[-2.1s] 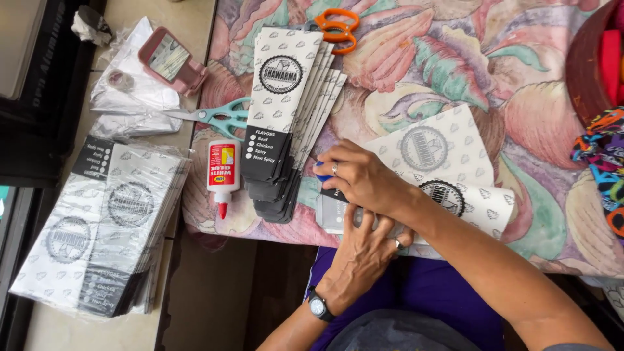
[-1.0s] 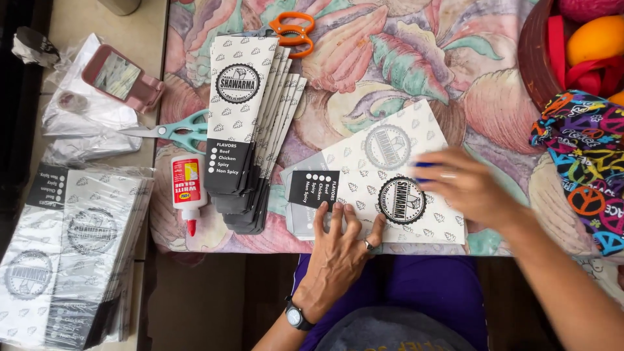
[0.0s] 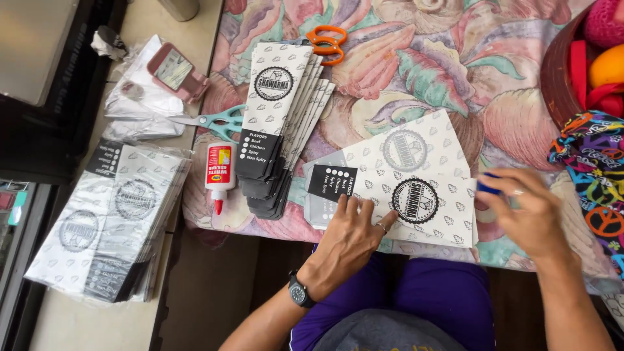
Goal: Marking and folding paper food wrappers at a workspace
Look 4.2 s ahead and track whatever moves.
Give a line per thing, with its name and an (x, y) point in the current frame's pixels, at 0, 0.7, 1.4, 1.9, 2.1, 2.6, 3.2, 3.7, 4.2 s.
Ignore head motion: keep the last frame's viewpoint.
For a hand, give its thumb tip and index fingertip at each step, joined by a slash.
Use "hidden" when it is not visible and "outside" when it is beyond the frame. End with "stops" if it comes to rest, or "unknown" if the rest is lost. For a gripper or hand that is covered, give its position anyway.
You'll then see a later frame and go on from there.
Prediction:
blue bottle cap: (489, 184) (504, 191) stops
single folded shawarma wrapper: (394, 198) (395, 197) (266, 112) stops
unfolded shawarma wrapper sheets: (392, 164) (392, 164) (392, 164) (391, 181) (390, 181) (389, 181) (391, 180) (393, 182) (399, 202)
left hand: (365, 222)/(392, 208) (373, 208)/(396, 196) (289, 158)/(262, 125) (325, 211)/(304, 177) (325, 211)/(309, 183) (327, 214)/(310, 177) (327, 215)/(313, 180) (326, 211)/(312, 186) (327, 224)/(311, 195)
right hand: (478, 192)/(481, 178) (493, 194)/(502, 180) (495, 195)/(502, 181) (459, 214)/(474, 205) (451, 204)/(461, 204) (450, 195)/(465, 205) (452, 196)/(464, 199) (461, 200)/(461, 197) (465, 232)/(468, 203)

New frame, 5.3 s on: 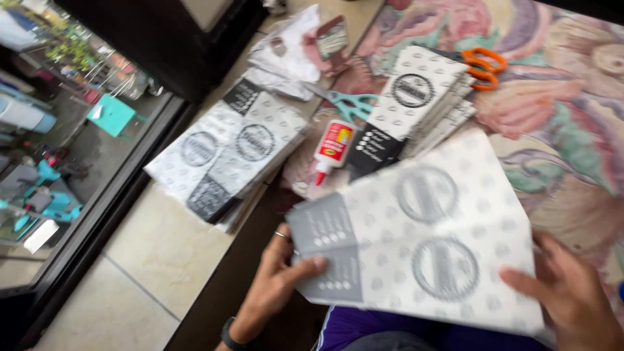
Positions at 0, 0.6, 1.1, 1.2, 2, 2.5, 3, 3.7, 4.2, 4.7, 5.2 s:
blue bottle cap: (596, 258) (596, 258) (596, 258) (596, 258) (611, 257) (613, 256) (612, 256) outside stops
single folded shawarma wrapper: (402, 108) (402, 108) (402, 108) (402, 108) (376, 116) (387, 117) (382, 124) (382, 134) (391, 214) (389, 221) (386, 232)
unfolded shawarma wrapper sheets: (414, 237) (196, 145) stops
stack of folded shawarma wrappers: (414, 120) (414, 120) (414, 120) (414, 120) (386, 125) (395, 125) (394, 131) (392, 141) (394, 202) (392, 209) (385, 219)
left hand: (324, 261)/(313, 234) (161, 201)/(152, 210) (165, 195)/(98, 180) (220, 167)/(185, 155) (380, 163)/(370, 128) (380, 167)/(371, 119) (386, 172)/(353, 114) (396, 176)/(341, 133) (403, 257)/(359, 228) (382, 239)/(355, 225) (379, 247)/(370, 227)
right hand: (503, 273)/(505, 229) (236, 113)/(241, 102) (299, 106)/(297, 91) (356, 114)/(352, 101) (590, 262)/(604, 241) (588, 258)/(608, 240) (584, 258)/(607, 240) (591, 256)/outside (393, 310)/(381, 267) (376, 285)/(384, 254) (420, 306)/(416, 277)

